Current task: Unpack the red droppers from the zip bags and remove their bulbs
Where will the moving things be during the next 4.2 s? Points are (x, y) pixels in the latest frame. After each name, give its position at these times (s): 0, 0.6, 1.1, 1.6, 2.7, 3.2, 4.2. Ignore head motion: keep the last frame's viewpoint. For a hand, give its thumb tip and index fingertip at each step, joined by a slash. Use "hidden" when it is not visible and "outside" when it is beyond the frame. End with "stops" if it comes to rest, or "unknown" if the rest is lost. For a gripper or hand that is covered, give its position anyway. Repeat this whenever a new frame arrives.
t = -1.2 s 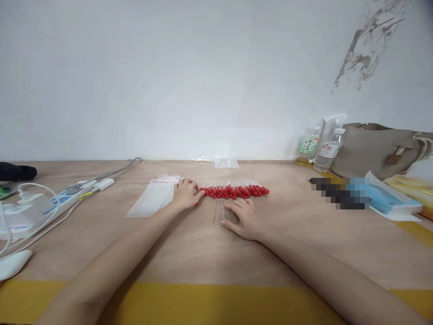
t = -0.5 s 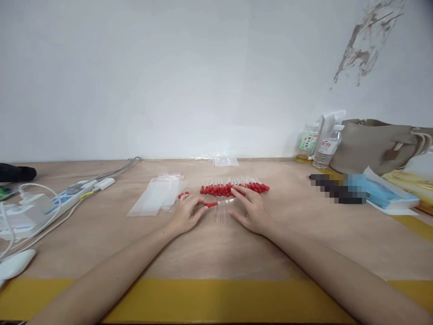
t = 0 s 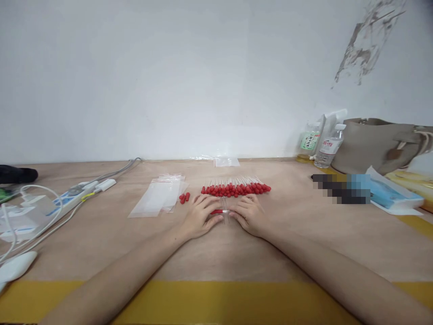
red dropper bulb: (217, 212) (220, 216) (207, 208) (176, 190) hidden (178, 200) (178, 200)
clear glass dropper tube: (228, 212) (227, 216) (232, 209) (231, 200) hidden hidden hidden
red dropper bulb: hidden hidden hidden hidden (197, 179) (214, 209) (217, 218)
clear glass dropper tube: hidden hidden hidden hidden (202, 169) (226, 210) (225, 219)
left hand: (221, 216)/(222, 208) (221, 216)/(217, 221) (207, 206)/(206, 212) (178, 190)/(180, 186) (198, 182)/(195, 185) (210, 213)/(209, 211) (219, 219)/(217, 221)
right hand: (231, 213)/(229, 212) (230, 218)/(229, 219) (240, 211)/(232, 208) (242, 205)/(237, 204) (236, 207)/(235, 197) (228, 217)/(226, 206) (227, 219)/(228, 221)

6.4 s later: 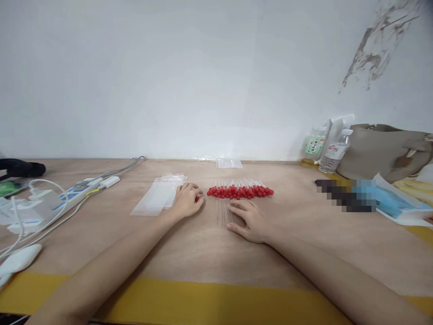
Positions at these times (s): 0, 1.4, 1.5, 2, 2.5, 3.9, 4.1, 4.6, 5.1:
red dropper bulb: hidden hidden hidden hidden hidden hidden hidden (210, 183) (217, 211)
clear glass dropper tube: hidden hidden hidden hidden hidden hidden hidden (217, 176) (229, 211)
left hand: (203, 196)/(203, 194) (215, 216)/(222, 208) (220, 217)/(225, 206) (223, 216)/(226, 213) (220, 218)/(222, 220) (204, 193)/(202, 191) (213, 189)/(209, 187) (209, 184)/(207, 186) (213, 214)/(213, 212)
right hand: (229, 225)/(227, 207) (232, 215)/(226, 209) (231, 215)/(225, 209) (230, 217)/(223, 213) (234, 220)/(224, 217) (230, 217)/(231, 208) (230, 220)/(230, 208) (237, 211)/(236, 203) (232, 219)/(226, 204)

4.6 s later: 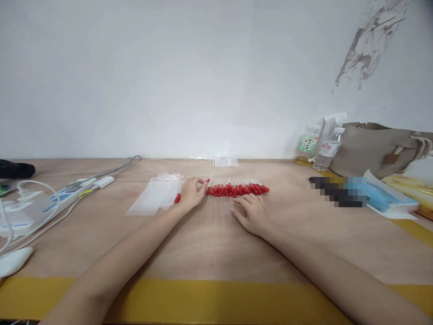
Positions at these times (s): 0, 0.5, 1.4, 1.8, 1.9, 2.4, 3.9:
red dropper bulb: (206, 182) (213, 210) (218, 214) (218, 217) (217, 217) (175, 186) hidden
clear glass dropper tube: (213, 175) (225, 210) (223, 215) (223, 218) (224, 218) (230, 200) hidden
left hand: (206, 184)/(204, 186) (209, 213)/(210, 211) (219, 215)/(223, 212) (218, 217)/(220, 219) (216, 217)/(219, 218) (174, 187)/(179, 184) (200, 183)/(198, 187)
right hand: (234, 209)/(233, 201) (228, 217)/(223, 203) (226, 218)/(220, 215) (230, 219)/(221, 218) (232, 218)/(223, 218) (238, 202)/(232, 198) (234, 200)/(234, 192)

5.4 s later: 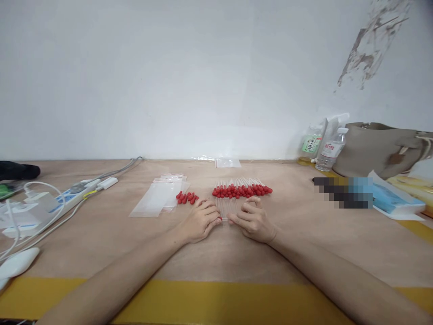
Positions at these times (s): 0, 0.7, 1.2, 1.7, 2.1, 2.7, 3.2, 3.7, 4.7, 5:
red dropper bulb: (220, 218) (187, 189) (172, 192) hidden hidden hidden hidden hidden hidden hidden
clear glass dropper tube: (227, 219) (240, 201) (235, 207) hidden hidden hidden hidden hidden hidden hidden
red dropper bulb: hidden hidden hidden hidden (216, 191) (211, 202) (219, 212) (221, 214) (176, 185) (177, 187)
clear glass dropper tube: hidden hidden hidden hidden hidden (228, 200) (230, 212) (226, 215) (239, 200) (241, 204)
left hand: (221, 219)/(220, 223) (188, 190)/(192, 192) (177, 191)/(175, 186) (199, 190)/(197, 190) (219, 189)/(214, 191) (206, 203)/(206, 202) (214, 215)/(216, 207) (221, 215)/(223, 215) (175, 186)/(180, 185) (179, 190)/(177, 185)
right hand: (232, 220)/(227, 219) (249, 203)/(243, 200) (239, 208)/(236, 206) (231, 213)/(233, 201) (238, 204)/(236, 200) (240, 204)/(243, 184) (233, 213)/(230, 213) (229, 217)/(225, 215) (249, 202)/(242, 198) (248, 206)/(245, 206)

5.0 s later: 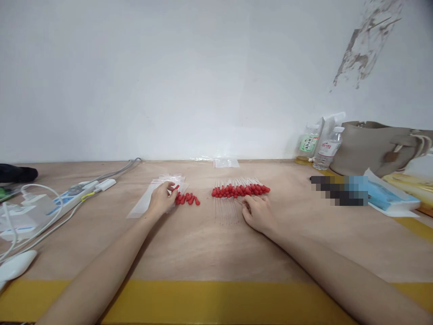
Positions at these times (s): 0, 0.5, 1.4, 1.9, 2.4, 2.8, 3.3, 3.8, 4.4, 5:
red dropper bulb: hidden hidden (211, 195) (216, 210) (221, 217) (219, 219) (205, 214) (178, 189) hidden hidden
clear glass dropper tube: hidden hidden (224, 188) (232, 212) (227, 218) (227, 220) (233, 214) (242, 201) hidden hidden
left hand: (177, 190)/(176, 185) (198, 192)/(196, 190) (207, 198)/(206, 198) (209, 211)/(210, 210) (221, 217)/(220, 219) (220, 220)/(219, 225) (205, 211)/(202, 220) (179, 190)/(180, 188) (200, 191)/(196, 191) (206, 192)/(204, 192)
right hand: (246, 205)/(243, 205) (235, 212)/(236, 209) (237, 206)/(239, 187) (232, 213)/(230, 201) (228, 218)/(228, 219) (232, 220)/(228, 219) (242, 214)/(232, 212) (248, 204)/(244, 204) (235, 212)/(238, 210) (241, 203)/(242, 186)

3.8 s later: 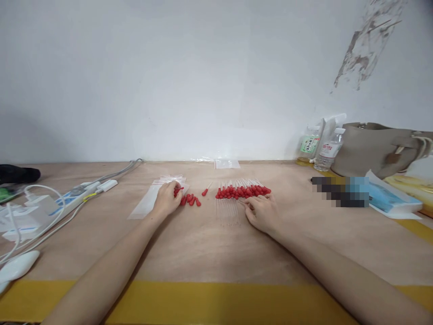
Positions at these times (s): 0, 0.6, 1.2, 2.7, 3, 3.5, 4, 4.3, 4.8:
red dropper bulb: (204, 192) (204, 192) (206, 191) (214, 221) (187, 191) (183, 192) hidden hidden hidden
clear glass dropper tube: (210, 184) (210, 184) (216, 185) (223, 223) (235, 202) (232, 208) hidden hidden hidden
red dropper bulb: hidden hidden hidden hidden hidden hidden hidden (221, 190) (209, 197)
left hand: (180, 191)/(181, 189) (201, 192)/(196, 192) (207, 193)/(205, 193) (214, 222)/(215, 227) (188, 193)/(192, 195) (190, 193)/(188, 194) (215, 198)/(212, 193) (227, 192)/(224, 189) (204, 200)/(207, 198)
right hand: (249, 205)/(245, 205) (236, 213)/(239, 211) (241, 204)/(243, 187) (233, 224)/(226, 223) (241, 209)/(233, 204) (233, 209)/(231, 207) (228, 222)/(228, 208) (238, 205)/(237, 201) (240, 204)/(241, 187)

